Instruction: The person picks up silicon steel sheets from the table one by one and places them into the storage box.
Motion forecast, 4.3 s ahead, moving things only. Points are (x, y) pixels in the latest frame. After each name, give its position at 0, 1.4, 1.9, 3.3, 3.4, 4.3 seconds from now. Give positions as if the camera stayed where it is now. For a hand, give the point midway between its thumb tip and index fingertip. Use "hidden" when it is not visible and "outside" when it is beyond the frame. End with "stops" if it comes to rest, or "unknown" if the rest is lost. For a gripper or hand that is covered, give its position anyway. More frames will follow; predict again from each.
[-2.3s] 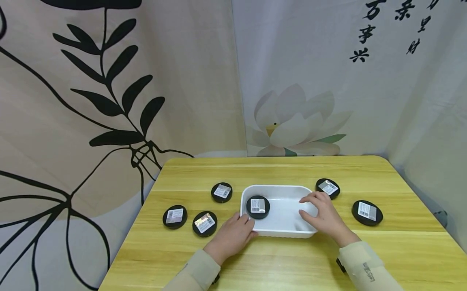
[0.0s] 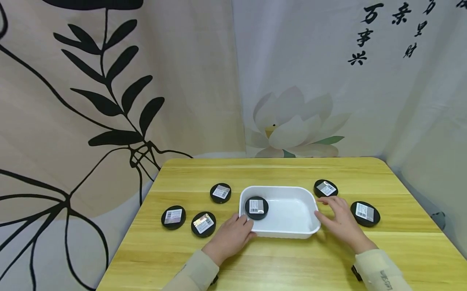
right hand: (311, 206) (326, 206) (332, 207) (346, 209) (347, 209) (351, 208)

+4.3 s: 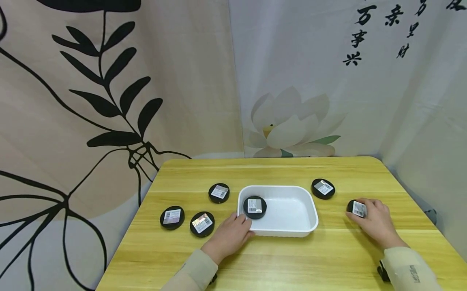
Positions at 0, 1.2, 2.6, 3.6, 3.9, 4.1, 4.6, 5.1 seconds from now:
black round silicon steel sheet with label: (359, 210) (360, 210) (359, 211) (357, 206) (356, 206) (355, 206) (353, 205) (351, 204)

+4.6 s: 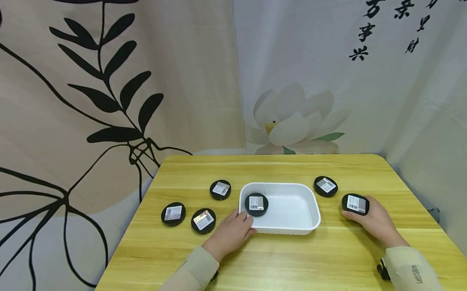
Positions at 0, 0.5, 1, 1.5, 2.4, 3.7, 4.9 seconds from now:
black round silicon steel sheet with label: (356, 205) (354, 203) (349, 199) (343, 196) (336, 195) (324, 192) (311, 192)
right hand: (347, 206) (345, 204) (340, 200) (335, 196) (327, 194) (317, 192) (304, 191)

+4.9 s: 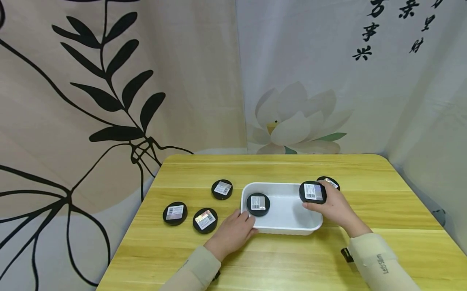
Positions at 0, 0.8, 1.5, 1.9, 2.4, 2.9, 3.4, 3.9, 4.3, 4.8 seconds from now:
black round silicon steel sheet with label: (313, 192) (303, 192) (298, 194) (296, 193) (292, 194) (287, 195) (281, 194) (278, 195) (276, 194) (273, 194)
right hand: (306, 191) (298, 191) (291, 194) (289, 194) (285, 193) (280, 194) (274, 196) (270, 198) (269, 198) (265, 199)

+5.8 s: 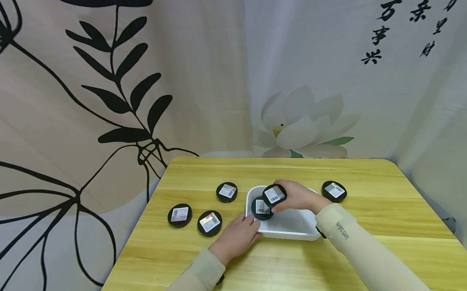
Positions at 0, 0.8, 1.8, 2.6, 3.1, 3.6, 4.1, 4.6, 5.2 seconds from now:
black round silicon steel sheet with label: (274, 195) (269, 197) (266, 196) (263, 200) (263, 201) stops
right hand: (267, 199) (263, 200) (260, 200) (257, 203) (257, 202) (256, 204) stops

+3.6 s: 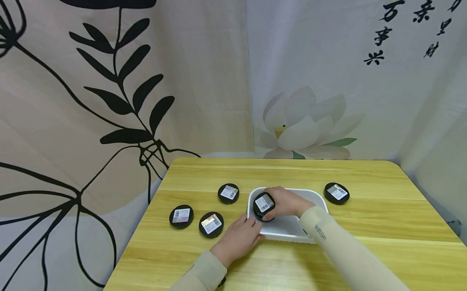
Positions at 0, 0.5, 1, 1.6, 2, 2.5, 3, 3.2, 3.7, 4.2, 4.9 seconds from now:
right hand: (258, 205) (258, 206) (259, 207) (259, 209) (260, 210) (260, 211) (259, 210) (259, 207) (260, 204) (264, 203) (274, 202)

